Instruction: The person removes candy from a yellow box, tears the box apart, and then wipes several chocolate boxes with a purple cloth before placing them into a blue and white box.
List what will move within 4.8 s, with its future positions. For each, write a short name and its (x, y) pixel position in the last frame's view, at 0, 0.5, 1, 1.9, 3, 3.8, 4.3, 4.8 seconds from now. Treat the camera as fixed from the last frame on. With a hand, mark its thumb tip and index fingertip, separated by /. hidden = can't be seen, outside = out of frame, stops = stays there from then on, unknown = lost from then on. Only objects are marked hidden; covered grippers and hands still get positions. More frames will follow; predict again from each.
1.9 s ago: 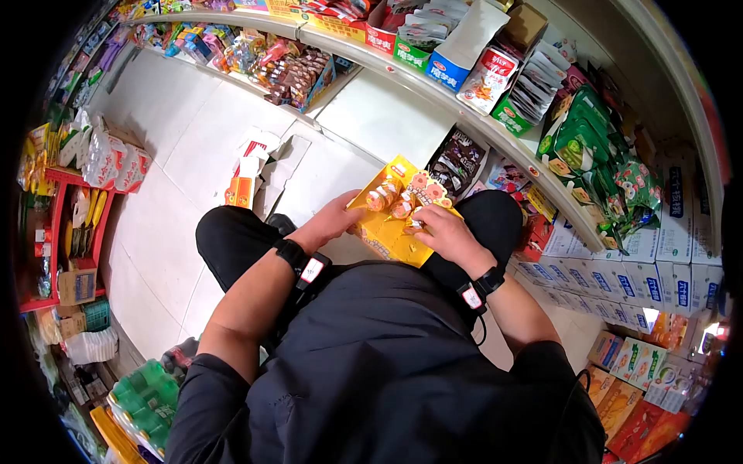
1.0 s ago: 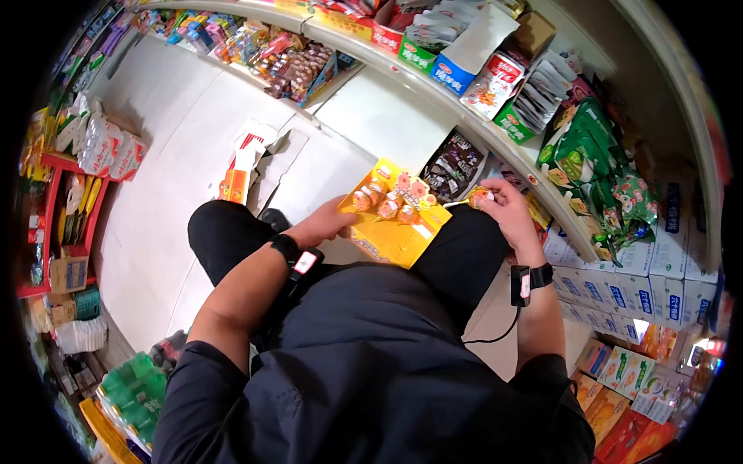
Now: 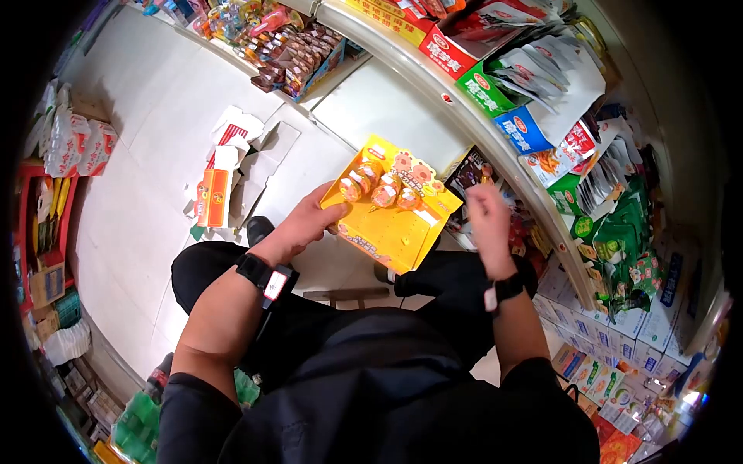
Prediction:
yellow candy display box: (391, 205) (395, 246) (398, 249) (390, 236) (387, 236) (397, 256) stops
yellow perforated cardboard insert: (389, 225) (389, 264) (394, 268) (382, 252) (378, 255) (393, 273) stops
orange wrapped lollipop: (407, 198) (413, 245) (422, 250) (473, 216) (474, 179) stops
small bunch of orange lollipops: (385, 191) (398, 232) (403, 235) (390, 222) (393, 223) (410, 248) (397, 249) (421, 251)
bunch of orange lollipops: (354, 186) (371, 221) (375, 224) (363, 210) (363, 212) (378, 226) (381, 226) (388, 230)
bunch of orange lollipops: (369, 172) (389, 208) (396, 209) (380, 198) (383, 198) (404, 215) (409, 212) (419, 219)
left hand: (349, 204)/(348, 185) (358, 234)/(360, 214) (364, 236)/(372, 211) (355, 222)/(360, 203) (347, 224)/(354, 200) (359, 236)/(370, 214) (361, 235)/(373, 210) (364, 236)/(375, 208)
right hand: (471, 195)/(469, 190) (417, 245)/(420, 230) (423, 253)/(426, 238) (475, 212)/(478, 200) (383, 227)/(400, 205) (401, 253)/(401, 237) (403, 255)/(403, 237) (422, 259)/(421, 243)

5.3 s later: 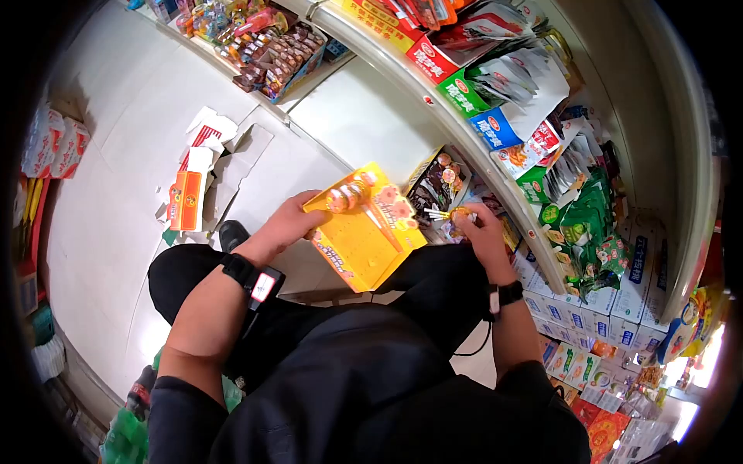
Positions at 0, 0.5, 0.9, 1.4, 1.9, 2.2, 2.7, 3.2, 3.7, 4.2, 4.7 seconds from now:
yellow candy display box: (365, 227) (368, 221) (368, 221) (355, 233) (361, 225) (363, 224) (360, 223) (352, 246) (352, 247) (376, 250) (369, 252)
yellow perforated cardboard insert: (359, 240) (363, 231) (364, 233) (355, 251) (353, 234) (355, 231) (360, 233) (354, 259) (352, 256) (372, 259) (367, 261)
small bunch of orange lollipops: (461, 216) (453, 175) (450, 171) (450, 171) hidden hidden hidden hidden hidden hidden hidden
bunch of orange lollipops: (341, 198) (340, 196) (348, 198) (352, 209) (447, 197) (455, 186) (447, 174) stops
bunch of orange lollipops: (359, 188) (358, 184) (362, 187) (359, 192) (357, 196) (357, 196) (365, 190) (343, 215) (366, 220) (394, 227) (380, 227)
left hand: (329, 212)/(333, 198) (330, 208)/(332, 196) (334, 207)/(332, 194) (325, 215)/(323, 189) (323, 211)/(318, 189) (325, 212)/(321, 190) (333, 210)/(331, 192) (318, 220)/(321, 206) (312, 225)/(319, 206) (348, 223)/(352, 203) (340, 225)/(344, 204)
right hand: (455, 219)/(457, 211) (451, 176)/(462, 163) (410, 202)/(410, 186) (348, 209)/(356, 197) (443, 199)/(454, 172) (446, 187)/(453, 175) (379, 200)/(384, 186) (343, 222)/(339, 205) (355, 218)/(349, 201) (395, 232)/(395, 215) (378, 236)/(375, 220)

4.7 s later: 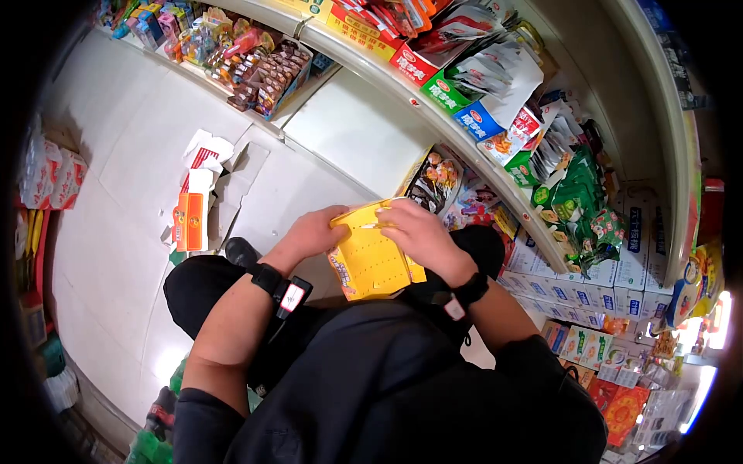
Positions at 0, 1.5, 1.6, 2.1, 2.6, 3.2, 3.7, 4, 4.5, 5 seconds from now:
yellow candy display box: (374, 249) (365, 235) (364, 215) (362, 190) (371, 197) (326, 240) (355, 221) (360, 202) (362, 191) (364, 196)
yellow perforated cardboard insert: (373, 258) (359, 239) (358, 221) (359, 197) (363, 206) (333, 259) (367, 269) (368, 253) (364, 251) (348, 261)
white foam block: hidden hidden hidden hidden hidden hidden (344, 215) (339, 198) (339, 204) (362, 220)
bunch of orange lollipops: (382, 223) (441, 198) (452, 191) (446, 170) hidden hidden hidden hidden hidden hidden
left hand: (344, 226)/(346, 207) (337, 219)/(332, 204) (326, 204)/(323, 190) (319, 187)/(318, 178) (315, 184)/(320, 178) (316, 206)/(329, 214) (324, 215)/(323, 187) (299, 190)/(300, 177) (301, 194)/(297, 173) (301, 194)/(318, 187)
right hand: (381, 231)/(377, 216) (429, 206)/(431, 191) (441, 195)/(449, 183) (443, 170)/(449, 157) (385, 219)/(385, 198) (344, 242)/(342, 244) (353, 251)/(344, 248) (353, 224)/(352, 193) (349, 211)/(355, 173) (356, 225)/(360, 199)

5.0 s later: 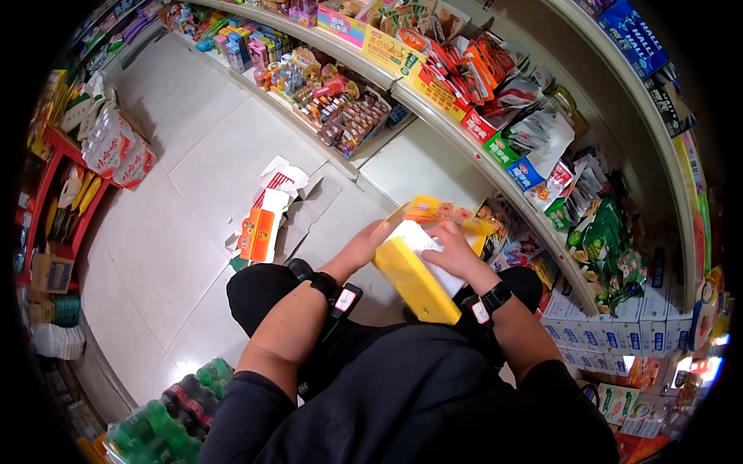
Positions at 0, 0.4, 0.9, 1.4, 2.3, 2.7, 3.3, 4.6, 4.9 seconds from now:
yellow candy display box: (434, 229) (414, 194) (241, 179) (144, 184) (221, 196) (220, 193) (314, 172) (350, 189) (359, 209)
yellow perforated cardboard insert: (414, 281) (411, 263) (252, 224) (232, 235) (386, 304) (436, 245) (379, 186) (394, 262) (358, 250)
white foam block: (427, 252) (426, 224) (373, 233) (282, 154) stops
left hand: (388, 218)/(396, 218) (372, 209)/(375, 207) (196, 213)/(201, 205) (186, 227)/(194, 219) (277, 218)/(290, 214) (250, 209)/(258, 209) (358, 274)/(340, 235) (265, 207)/(276, 206) (239, 252)/(242, 242)
right hand: (424, 252)/(429, 232) (429, 253)/(428, 226) (375, 222)/(370, 211) (284, 202)/(281, 213) (375, 253)/(381, 251) (420, 211)/(422, 216) (372, 178)/(380, 181) (414, 212)/(415, 208) (395, 218)/(391, 202)

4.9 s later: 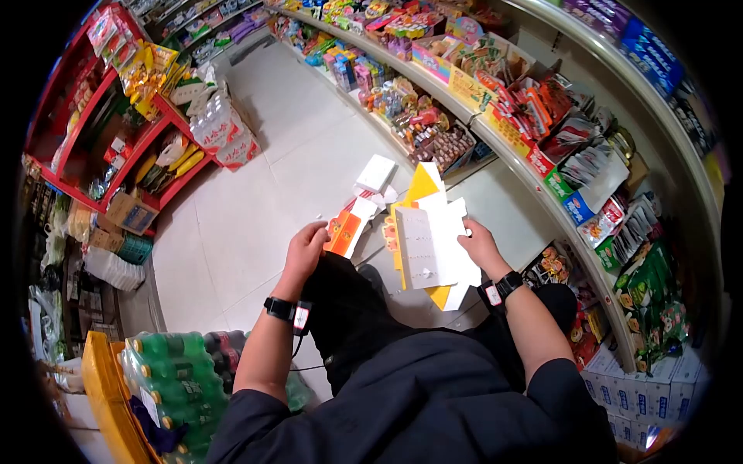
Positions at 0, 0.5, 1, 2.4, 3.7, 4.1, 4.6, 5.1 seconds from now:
yellow candy display box: (434, 226) (360, 201) (352, 194) stops
yellow perforated cardboard insert: (420, 247) (346, 185) (384, 186) hidden hidden hidden hidden hidden
left hand: (324, 228)/(327, 223) (332, 234)/(333, 228) (378, 200)/(379, 201) (290, 227)/(331, 218) (479, 284)/(478, 293) (464, 294)/(464, 296) (317, 180)/(324, 179) (465, 241)/(463, 242)
right hand: (460, 234)/(459, 220) (380, 214)/(385, 203) (485, 253)/(486, 247) (356, 287)/(352, 274) (486, 291)/(485, 289) (484, 307)/(482, 304) (495, 294)/(489, 293) (483, 191)/(479, 195)

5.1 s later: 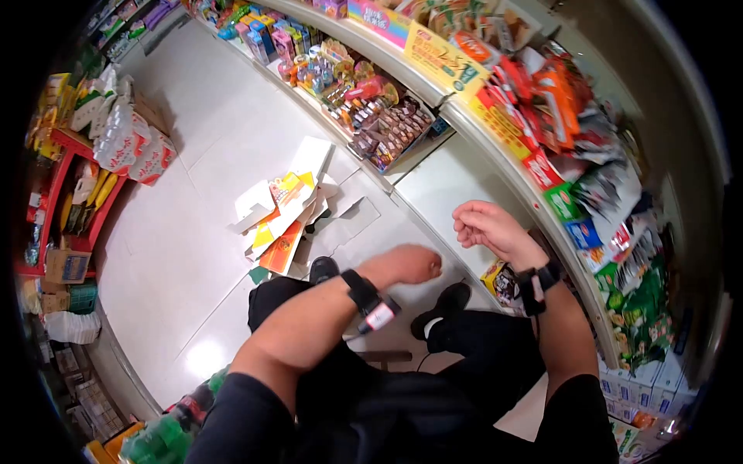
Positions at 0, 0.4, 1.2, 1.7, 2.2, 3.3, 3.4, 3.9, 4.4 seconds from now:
brown chocolate box: (384, 158) (384, 158) (392, 154) (426, 159) (449, 177) (451, 193) (452, 193) (408, 144) (425, 180)
left hand: (437, 270)/(433, 266) (435, 277)/(438, 276) (409, 232)/(418, 213) (418, 167)/(415, 146) (446, 194)/(442, 169) (441, 200)/(448, 180) (442, 202)/(446, 182) (418, 155)/(412, 139) (412, 190)/(412, 181)
right hand: (462, 211)/(456, 215) (406, 161)/(406, 164) (408, 156)/(408, 158) (447, 168)/(444, 157) (468, 206)/(482, 169) (465, 187)/(459, 167) (477, 184)/(464, 168) (566, 216)/(505, 202) (475, 213)/(470, 205)

